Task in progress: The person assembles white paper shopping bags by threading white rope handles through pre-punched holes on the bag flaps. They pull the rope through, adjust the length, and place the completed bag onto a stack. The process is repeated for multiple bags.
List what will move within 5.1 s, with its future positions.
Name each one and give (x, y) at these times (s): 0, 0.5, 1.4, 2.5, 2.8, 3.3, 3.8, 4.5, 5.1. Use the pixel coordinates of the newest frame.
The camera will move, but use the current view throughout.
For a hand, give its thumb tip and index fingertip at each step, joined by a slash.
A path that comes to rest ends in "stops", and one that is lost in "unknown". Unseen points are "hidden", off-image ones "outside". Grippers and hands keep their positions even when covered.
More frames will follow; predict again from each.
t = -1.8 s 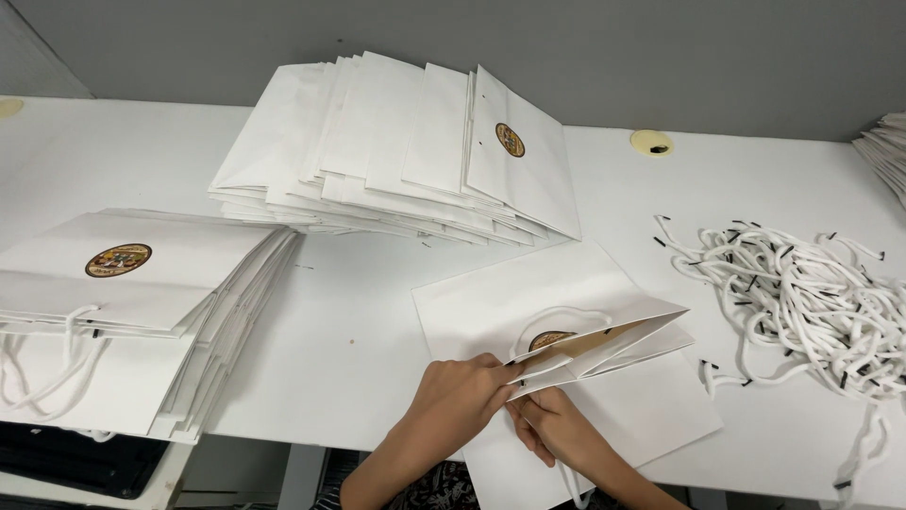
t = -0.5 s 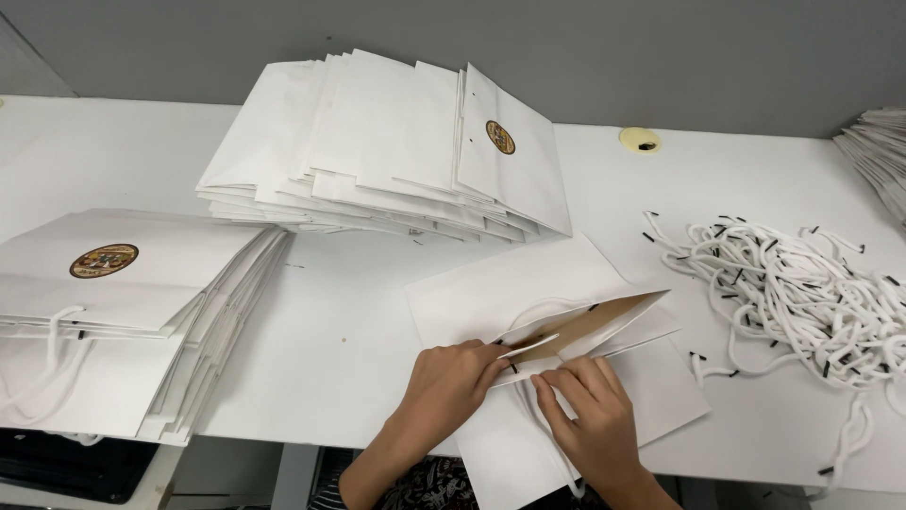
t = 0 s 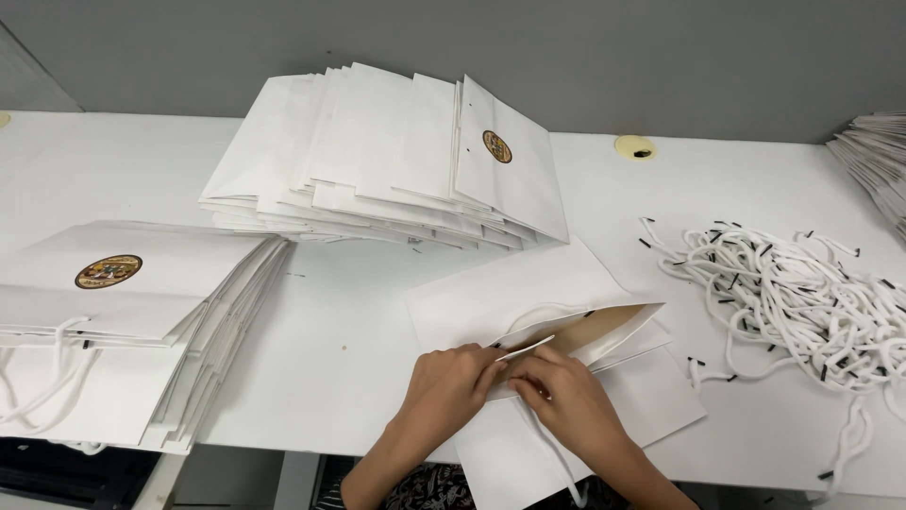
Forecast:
white paper bag with logo: (552, 354) (566, 346) (528, 250) (530, 246) (523, 241) (505, 235) (508, 218) (490, 224) (495, 220)
white rope handle with black tips: (559, 460) (572, 449) (517, 362) (525, 362) (576, 341) (615, 260) (582, 269) (558, 327) (539, 333)
left hand: (501, 362)/(500, 358) (501, 359)/(495, 354) (499, 266)/(495, 260) (494, 254)/(495, 250) (487, 250)/(491, 243) (466, 240)/(470, 233) (477, 241)/(469, 239) (541, 271)/(543, 212) (540, 235)/(555, 212)
right hand: (513, 385)/(514, 379) (530, 360)/(528, 350) (522, 269)/(526, 260) (534, 311)/(545, 321) (564, 312)/(572, 320) (714, 247)/(706, 258) (668, 236)/(651, 238) (583, 278)/(571, 283) (580, 261)/(567, 262)

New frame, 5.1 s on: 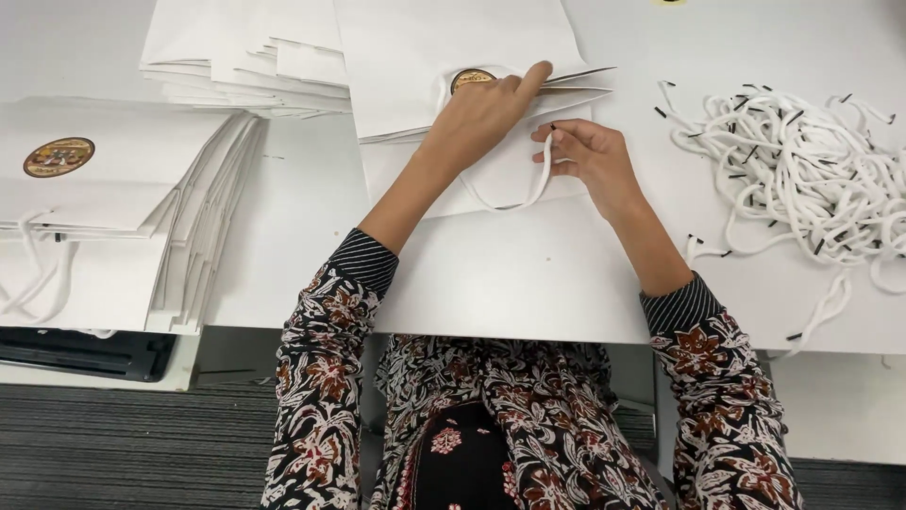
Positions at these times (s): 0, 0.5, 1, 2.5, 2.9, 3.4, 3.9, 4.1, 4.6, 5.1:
white paper bag with logo: (467, 82) (484, 100) (486, 95) (490, 96) (488, 99) (492, 97) (494, 92) (498, 97) (494, 89) (484, 90)
left hand: (516, 100)/(534, 72) (527, 128)/(530, 116) (535, 129)/(537, 117) (529, 131)/(531, 122) (526, 130)/(528, 121) (535, 133)/(529, 126) (535, 130)/(538, 113) (535, 135)/(534, 128) (528, 136)/(546, 114) (522, 128)/(535, 117)
right hand: (557, 131)/(544, 132) (554, 135)/(549, 142) (555, 129)/(551, 134) (578, 134)/(563, 136) (572, 134)/(557, 144) (578, 134)/(564, 145) (575, 135)/(567, 144) (577, 129)/(557, 135) (539, 145)/(537, 159) (537, 155)/(541, 182)

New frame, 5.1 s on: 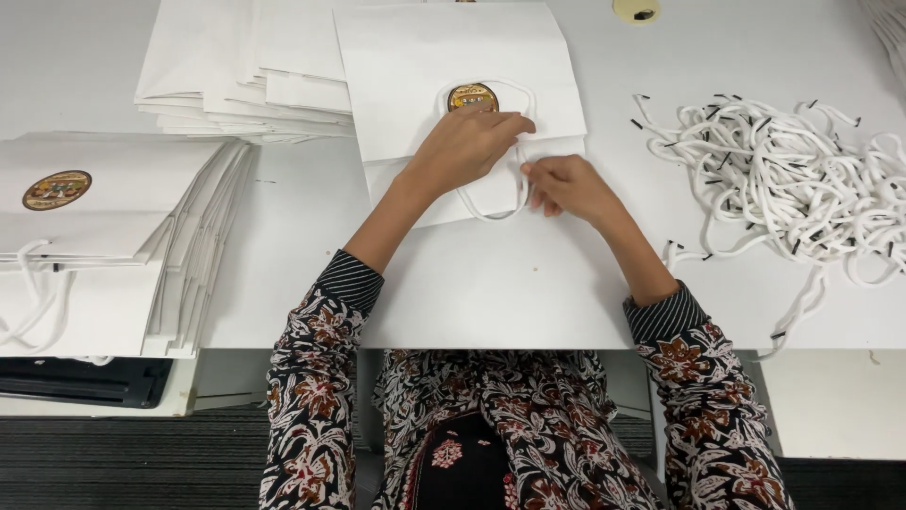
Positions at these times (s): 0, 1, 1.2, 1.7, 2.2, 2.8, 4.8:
white paper bag with logo: (470, 106) (474, 123) (468, 129) (469, 125) (470, 120) (492, 92) hidden
left hand: (510, 141)/(522, 130) (397, 90)/(411, 87) (390, 88)/(403, 84) (399, 115)/(417, 107) (486, 235)/(494, 138) (473, 175)/(481, 173) unknown
right hand: (526, 167)/(531, 193) (612, 110)/(601, 117) (608, 109)/(599, 114) (589, 111)/(583, 121) (570, 115)/(572, 136) (603, 95)/(595, 97) (590, 110)/(565, 124)

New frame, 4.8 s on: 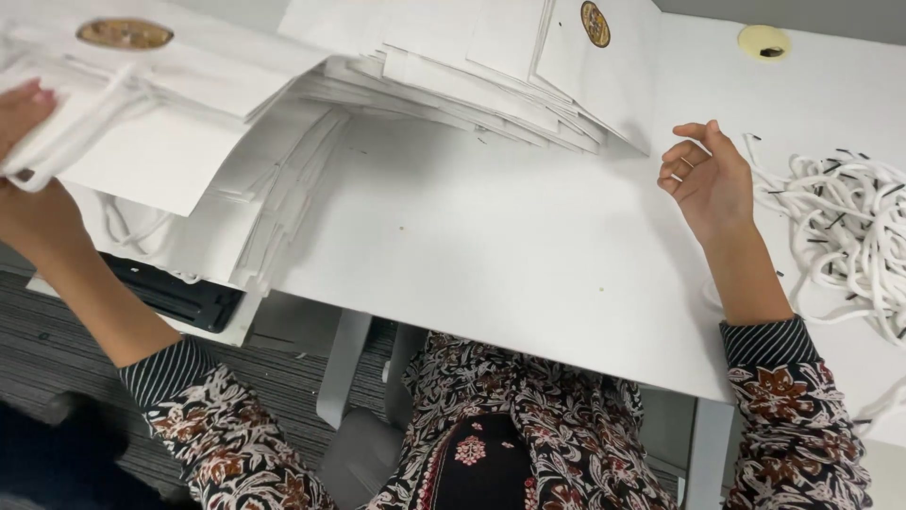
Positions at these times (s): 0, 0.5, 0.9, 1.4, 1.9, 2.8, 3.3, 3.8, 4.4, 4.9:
white paper bag with logo: hidden (116, 154) (127, 146) (142, 146) (158, 149) stops
white rope handle with black tips: hidden (60, 254) (75, 242) (53, 240) (113, 252) stops
white paper bag with logo: (600, 35) (600, 35) (600, 35) (600, 35) (600, 35) (620, 32) (602, 75) (598, 144) (611, 140) (596, 176)
right hand: (716, 124)/(682, 134) (689, 134)/(665, 147) (676, 140)/(658, 150) (668, 149)/(654, 161) (667, 150)/(655, 160) (660, 160)/(655, 156) (716, 158)/(706, 113) (706, 156)/(717, 137) (738, 138)/(745, 109) outside

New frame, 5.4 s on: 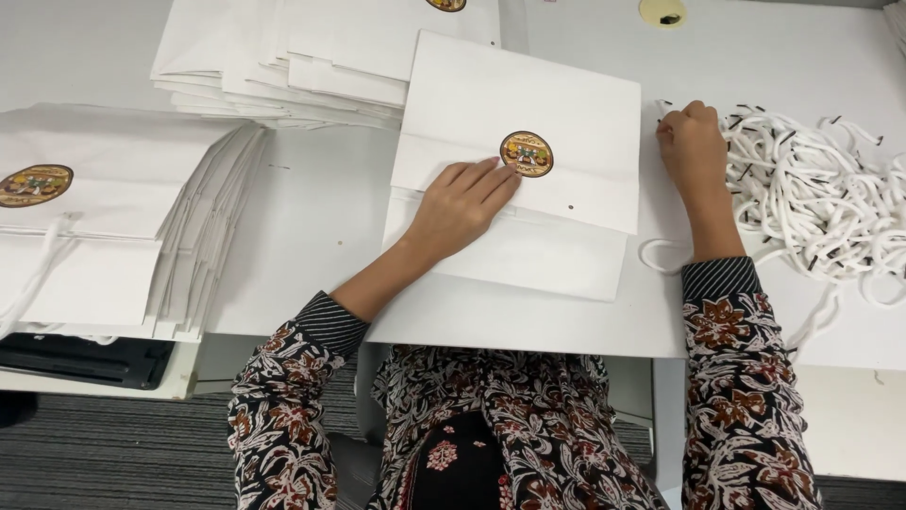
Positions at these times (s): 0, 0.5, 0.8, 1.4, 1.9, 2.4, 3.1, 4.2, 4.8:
white paper bag with logo: (517, 170) (523, 170) (525, 170) (531, 174) (536, 176) (540, 177) (534, 183) (545, 180) (548, 188)
white rope handle with black tips: (679, 149) (680, 146) (694, 133) (631, 204) (626, 198) (627, 202) (621, 199) (630, 210) (606, 184)
left hand: (499, 192)/(510, 177) (503, 195)/(515, 181) (501, 196)/(518, 179) (475, 200)/(490, 171) (483, 200)/(480, 171) (486, 202)/(486, 169) (466, 185)/(473, 183) (477, 183)/(480, 177) (486, 191)/(487, 166)
right hand: (663, 135)/(662, 132) (666, 133)/(665, 131) (676, 116)/(678, 115) (511, 168)/(507, 158) (511, 181)/(506, 174) (502, 188)/(493, 186) (495, 197)/(496, 177) (510, 183)/(514, 168) (584, 181)/(584, 169)

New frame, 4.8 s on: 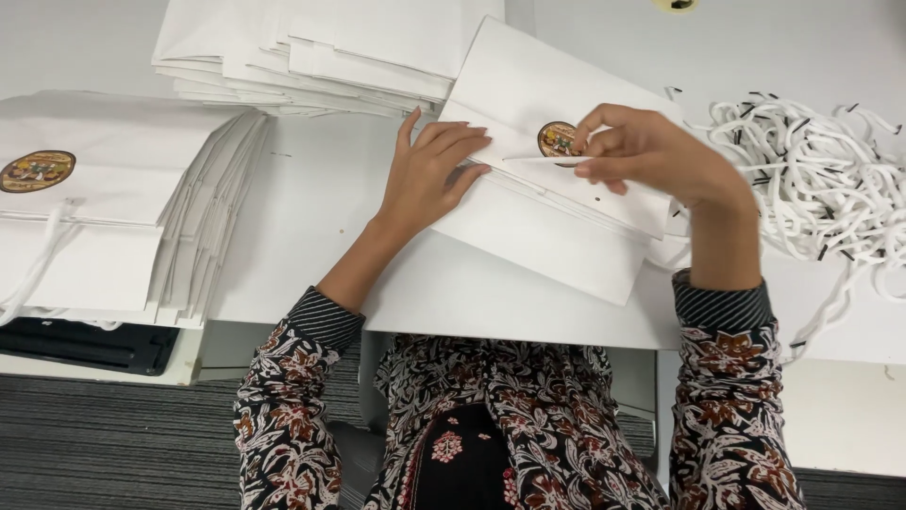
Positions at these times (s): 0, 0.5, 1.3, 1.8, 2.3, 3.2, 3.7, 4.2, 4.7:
white paper bag with logo: (549, 167) (550, 167) (552, 170) (549, 165) (548, 168) (549, 169) (544, 165) (530, 160) (505, 149)
white rope handle with black tips: (609, 162) (549, 138) (467, 105) (612, 103) (645, 114) (626, 151) (582, 161) (572, 172) (561, 145)
left hand: (486, 171)/(487, 145) (485, 174)/(485, 148) (481, 178)/(488, 151) (477, 175)/(483, 148) (477, 174)/(479, 148) (497, 175)/(506, 156) (570, 193)/(567, 185) (566, 169)/(558, 171) (552, 139)/(547, 138)

